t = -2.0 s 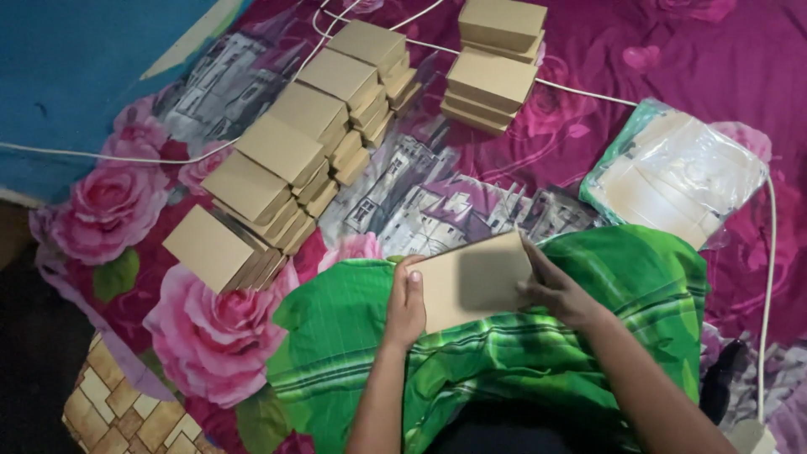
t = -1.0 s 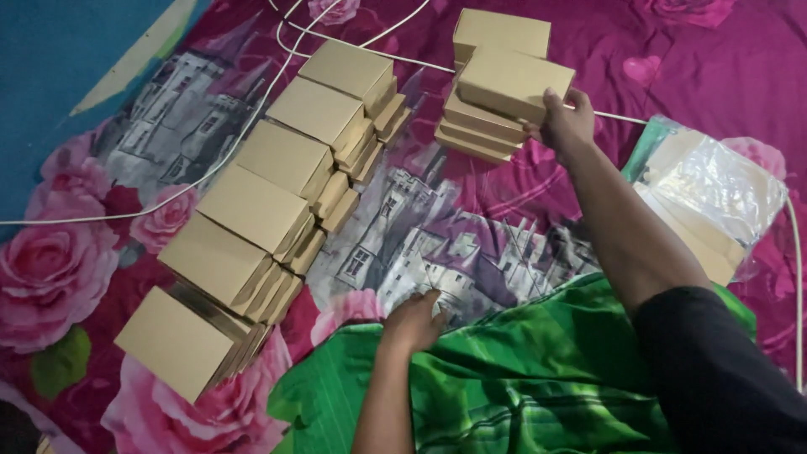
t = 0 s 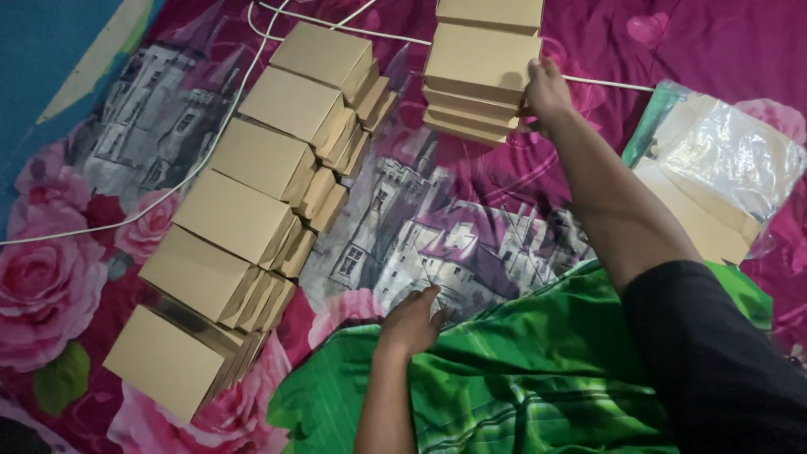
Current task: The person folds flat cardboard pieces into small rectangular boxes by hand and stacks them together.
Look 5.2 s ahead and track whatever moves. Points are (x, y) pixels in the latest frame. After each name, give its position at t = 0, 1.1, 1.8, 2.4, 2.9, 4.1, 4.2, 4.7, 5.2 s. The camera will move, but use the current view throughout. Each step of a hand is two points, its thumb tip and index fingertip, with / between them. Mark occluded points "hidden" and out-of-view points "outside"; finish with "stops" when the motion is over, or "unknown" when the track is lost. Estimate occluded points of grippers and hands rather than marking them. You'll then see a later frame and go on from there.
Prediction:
flat die-cut cardboard sheet: (706, 195) (706, 195) (706, 195) (696, 203) (700, 208) (772, 208) (788, 206) (456, 195) (433, 227)
left hand: (446, 308)/(437, 287) (432, 323)/(428, 306) (436, 326)/(426, 306) (437, 325)/(427, 306) (448, 328)/(437, 308) (442, 324)/(433, 301) (440, 320)/(432, 297) (393, 281)/(360, 257) (403, 286)/(392, 263)
right hand: (536, 62)/(541, 59) (669, 251)/(668, 229) (684, 263)/(684, 255) (659, 244)/(656, 228) (645, 238)/(618, 213) (771, 139)/(777, 182) outside/(803, 158) (569, 155)/(526, 145) (479, 298)/(467, 291)

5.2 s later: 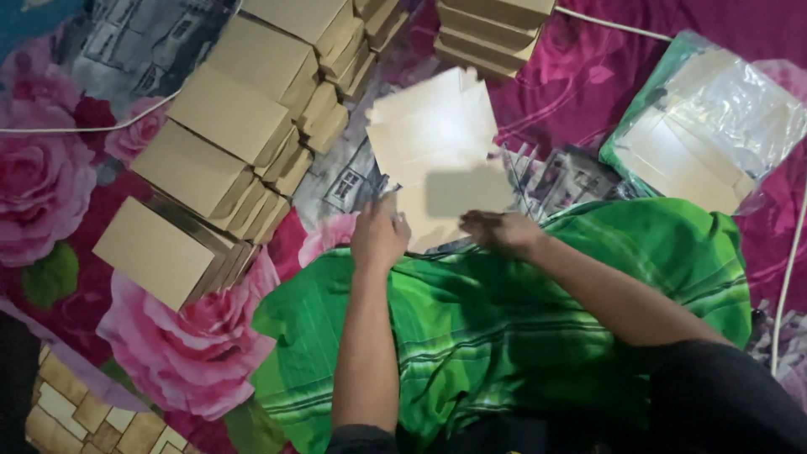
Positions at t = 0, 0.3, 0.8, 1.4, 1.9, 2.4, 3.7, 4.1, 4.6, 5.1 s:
left hand: (401, 217)/(392, 195) (423, 241)/(423, 241) (416, 236)/(418, 241) (431, 232)/(432, 227) (423, 221)/(429, 210) (439, 244)/(441, 221) (403, 219)/(406, 211) (402, 207)/(407, 204) (397, 189)/(401, 187) (436, 208)/(425, 183)
right hand: (475, 235)/(464, 227) (495, 222)/(494, 209) (477, 223)/(485, 216) (473, 224)/(474, 220) (475, 212)/(465, 203) (459, 238)/(447, 226) (480, 197)/(474, 196) (486, 190)/(479, 189) (458, 197)/(455, 176) (435, 219)/(431, 186)

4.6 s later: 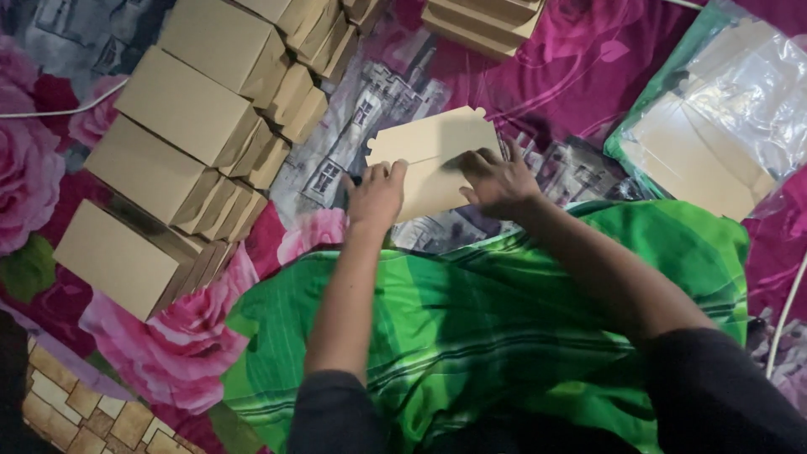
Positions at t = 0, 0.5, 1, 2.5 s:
flat die-cut cardboard sheet: (432, 161) (435, 156) (437, 163) (449, 150)
left hand: (394, 181)/(399, 178) (438, 200)/(426, 171) (411, 215)/(407, 182) (372, 138)/(405, 99)
right hand: (462, 188)/(459, 165) (436, 211)/(432, 174) (466, 204)/(455, 173) (475, 157)/(479, 146)

